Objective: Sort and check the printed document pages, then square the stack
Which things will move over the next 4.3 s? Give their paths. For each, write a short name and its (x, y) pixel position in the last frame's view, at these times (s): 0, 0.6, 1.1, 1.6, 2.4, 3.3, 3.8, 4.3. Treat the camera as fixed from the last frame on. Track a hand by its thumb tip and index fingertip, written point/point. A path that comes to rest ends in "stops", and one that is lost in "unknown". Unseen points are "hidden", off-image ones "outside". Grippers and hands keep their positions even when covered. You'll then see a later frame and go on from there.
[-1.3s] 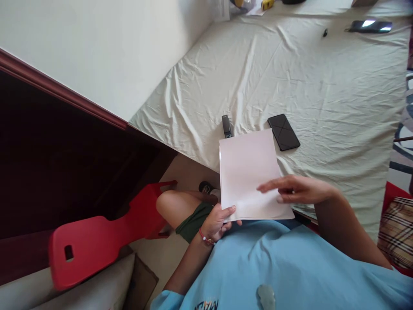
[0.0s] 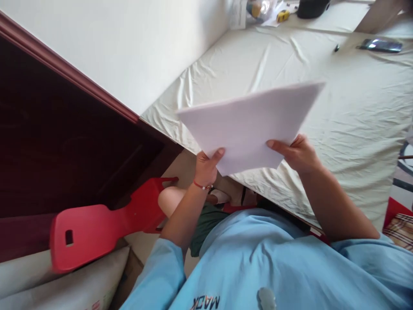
stack of white printed pages: (248, 129) (252, 147) (263, 182) (261, 185) (264, 186) (261, 185) (258, 178) (249, 181)
left hand: (224, 151)/(222, 146) (236, 155)/(232, 146) (251, 182)/(249, 179) (242, 169)/(243, 169) (253, 174)/(250, 172) (252, 169)/(248, 170) (240, 169)/(239, 174) (229, 176)/(232, 180)
right hand: (270, 146)/(269, 144) (266, 152)/(261, 149) (258, 137)/(258, 138) (245, 145)/(247, 149) (247, 145)/(243, 147) (245, 144)/(244, 149) (244, 140)/(243, 145) (271, 155)/(274, 149)

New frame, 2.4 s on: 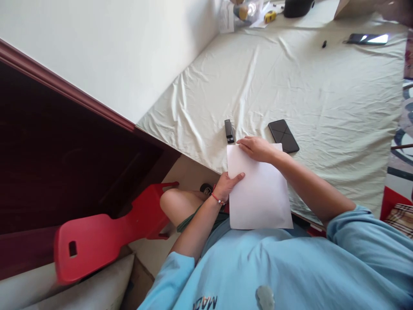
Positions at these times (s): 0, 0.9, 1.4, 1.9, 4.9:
stack of white printed pages: (258, 185) (256, 185) (253, 178) (244, 181) (254, 166)
left hand: (246, 174)/(244, 173) (245, 169)/(243, 170) (234, 170)/(234, 175) (224, 178)/(228, 182) (231, 160)/(233, 166)
right hand: (239, 146)/(236, 148) (238, 145)/(238, 151) (238, 141)/(237, 146) (264, 154)/(267, 148) unknown

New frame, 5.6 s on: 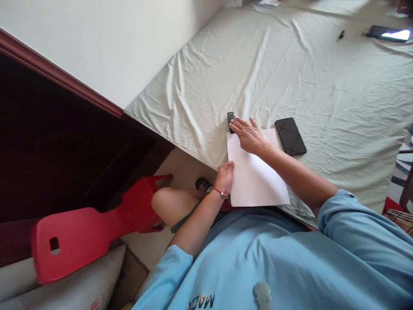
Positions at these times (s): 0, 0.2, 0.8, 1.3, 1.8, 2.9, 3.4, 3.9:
stack of white printed pages: (256, 170) (256, 170) (257, 179) (259, 182) stops
left hand: (236, 160)/(239, 166) (237, 160)/(238, 166) (236, 169)/(237, 176) (235, 177)/(234, 187) (233, 180)/(235, 185) unknown
right hand: (243, 134)/(229, 126) (239, 135)/(228, 127) (255, 147)/(250, 139) (286, 166)/(286, 157) (279, 165)/(274, 165) (270, 163)/(270, 169) stops

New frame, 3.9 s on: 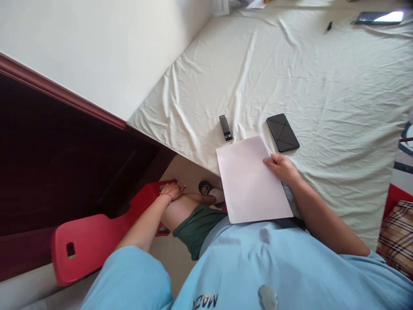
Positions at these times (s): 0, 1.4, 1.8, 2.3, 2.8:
left hand: (186, 185)/(179, 191) (197, 189)/(197, 191) (214, 190)/(227, 188) (234, 198)/(238, 200) (231, 201)/(237, 206)
right hand: (263, 160)/(263, 164) (266, 162)/(263, 161) (266, 160)/(263, 158) (269, 160)/(269, 158) (269, 147)/(269, 148)

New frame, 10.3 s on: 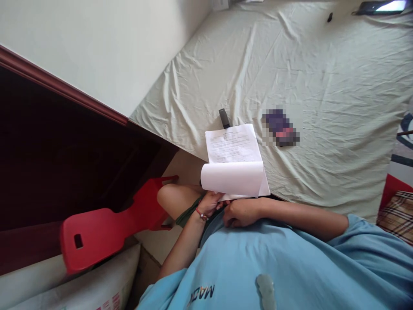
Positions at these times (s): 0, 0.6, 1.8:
right hand: (233, 226)/(228, 230) (229, 235)/(228, 236) (243, 182)/(241, 188)

